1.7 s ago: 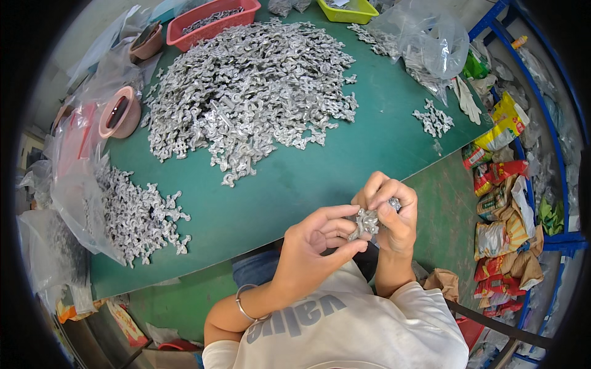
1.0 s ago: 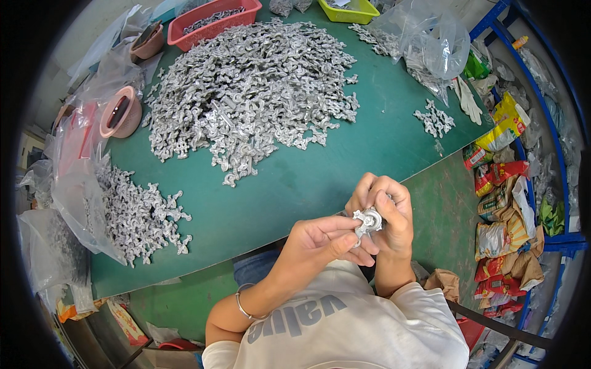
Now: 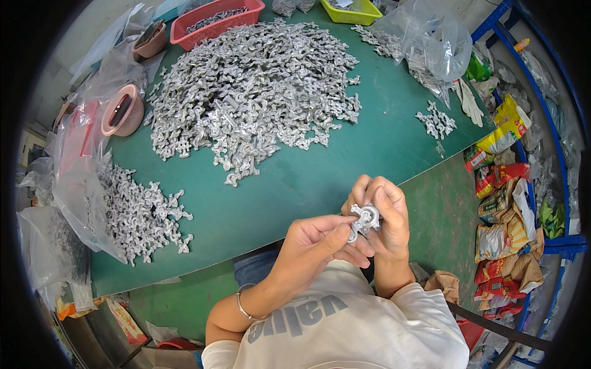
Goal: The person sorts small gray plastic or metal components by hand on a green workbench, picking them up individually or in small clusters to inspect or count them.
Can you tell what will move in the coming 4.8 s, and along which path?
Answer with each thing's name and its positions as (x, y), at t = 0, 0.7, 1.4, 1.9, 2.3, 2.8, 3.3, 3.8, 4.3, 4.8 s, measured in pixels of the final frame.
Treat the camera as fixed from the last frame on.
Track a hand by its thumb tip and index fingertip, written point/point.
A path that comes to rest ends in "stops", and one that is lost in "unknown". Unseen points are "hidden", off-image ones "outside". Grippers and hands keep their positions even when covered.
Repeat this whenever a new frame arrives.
bunch of gray metal parts: (366, 219) (357, 210) (352, 217) (358, 225) (360, 231) (364, 235) (366, 237) (379, 213) (400, 219) hidden
left hand: (342, 225)/(365, 220) (345, 226)/(351, 211) (336, 235)/(331, 224) (347, 247)/(342, 240) (352, 258)/(352, 248) (356, 262)/(355, 251) (360, 262)/(356, 251) (345, 246)/(336, 225) (323, 220)/(327, 206) (257, 198)/(228, 173)
right hand: (379, 190)/(370, 208) (380, 184)/(350, 189) (362, 199)/(354, 193) (370, 205)/(365, 199) (374, 207)/(365, 202) (376, 211)/(370, 207) (382, 216)/(374, 211) (392, 184)/(384, 183) (408, 208)/(406, 206) (409, 197)/(410, 194)

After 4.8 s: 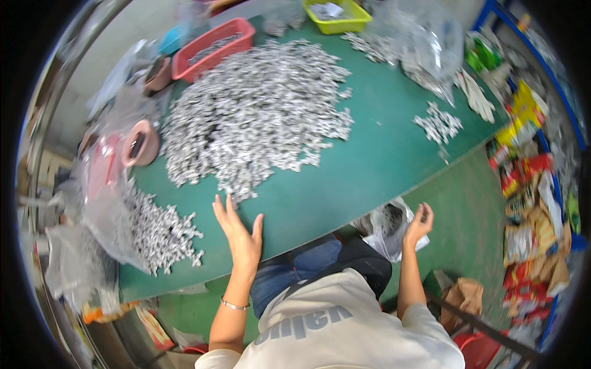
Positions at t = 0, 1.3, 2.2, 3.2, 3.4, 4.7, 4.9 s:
gray cross-shaped metal part: hidden hidden (316, 155) (296, 169) (303, 173) hidden hidden
left hand: (259, 218)/(229, 196) (331, 184)/(318, 163) (317, 178)/(308, 147) (280, 187)/(273, 172) (282, 181)/(279, 176) (287, 196)/(279, 173) (295, 191)/(290, 171)
right hand: (422, 207)/(424, 204) (318, 139)/(307, 123) (327, 158)/(315, 128) (314, 172)/(304, 156) (319, 165)/(314, 168) (324, 170)/(322, 167) (324, 173)/(323, 180)

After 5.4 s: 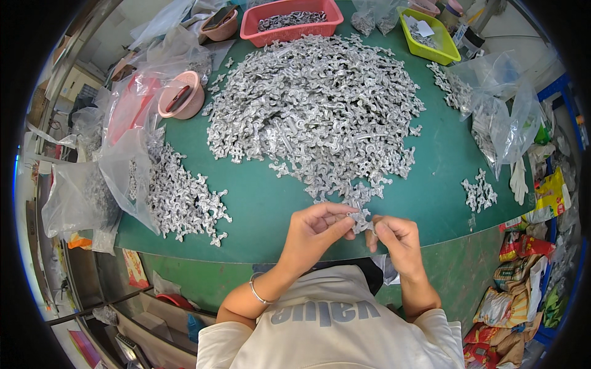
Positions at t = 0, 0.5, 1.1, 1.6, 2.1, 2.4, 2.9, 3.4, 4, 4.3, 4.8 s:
gray cross-shaped metal part: (362, 221) (362, 221) (315, 209) hidden hidden hidden hidden hidden hidden hidden hidden
gray cross-shaped metal part: hidden hidden hidden (364, 187) (368, 210) (364, 217) (209, 220) hidden hidden hidden hidden
gray cross-shaped metal part: hidden hidden hidden hidden hidden hidden hidden (357, 209) (361, 223) (370, 225) (378, 224)
left hand: (348, 223)/(354, 211) (350, 216)/(349, 221) (299, 202)/(300, 207) (252, 205)/(242, 192) (355, 225)/(359, 208) (349, 224)/(351, 216) (216, 218)/(209, 212) (336, 224)/(335, 198) (345, 227)/(346, 214) (352, 232)/(356, 215) (358, 231)/(363, 213)
right hand: (374, 231)/(370, 239) (373, 226)/(371, 227) (383, 208)/(383, 199) (364, 195)/(368, 180) (370, 221)/(374, 198) (375, 221)/(371, 210) (353, 200)/(354, 186) (373, 210)/(371, 205) (377, 229)/(377, 215) (383, 234)/(387, 218) (389, 235)/(394, 220)

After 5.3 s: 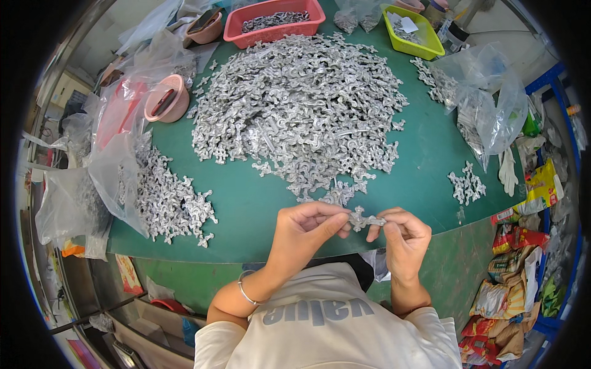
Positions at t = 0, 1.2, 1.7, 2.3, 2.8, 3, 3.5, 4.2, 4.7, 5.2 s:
gray cross-shaped metal part: (363, 220) (362, 222) (364, 224) (378, 229) (376, 233) (374, 234) (372, 234) (371, 233) (370, 229) (391, 217)
left hand: (342, 219)/(347, 212) (340, 207)/(345, 219) (343, 212)/(349, 217) (363, 239)/(369, 213) (357, 236)/(366, 218) (357, 237)/(367, 218) (361, 233)/(369, 216) (357, 221)/(356, 231) (355, 214)/(355, 231) (340, 230)/(342, 208)
right hand: (384, 223)/(379, 221) (390, 220)/(385, 227) (390, 223)/(382, 226) (404, 224)/(396, 227) (402, 238)/(396, 238) (399, 241)/(395, 239) (390, 240)/(391, 227) (399, 240)/(385, 235) (400, 229)/(382, 230) (406, 202)/(395, 213)

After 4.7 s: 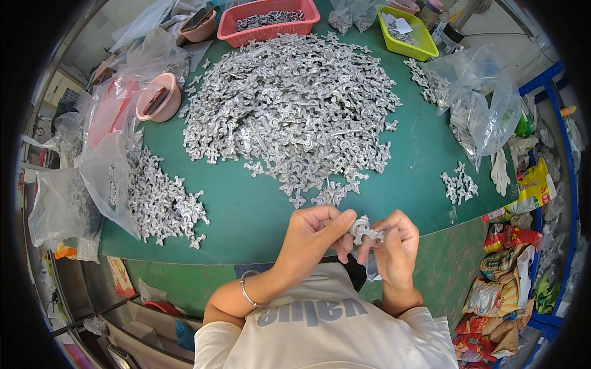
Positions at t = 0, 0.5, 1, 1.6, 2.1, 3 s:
gray cross-shaped metal part: (364, 230) (384, 217) hidden hidden hidden hidden
gray cross-shaped metal part: hidden hidden hidden hidden (308, 214) (293, 219)
left hand: (349, 214)/(349, 232) (333, 231)/(335, 208) (298, 214)/(312, 203) (303, 202)/(303, 183) (312, 204)/(320, 200) (303, 212)/(310, 206)
right hand: (394, 229)/(376, 231) (399, 202)/(388, 213) (361, 190)/(360, 181) (375, 167)/(377, 165) (346, 158)/(353, 144) (306, 129)/(312, 119)

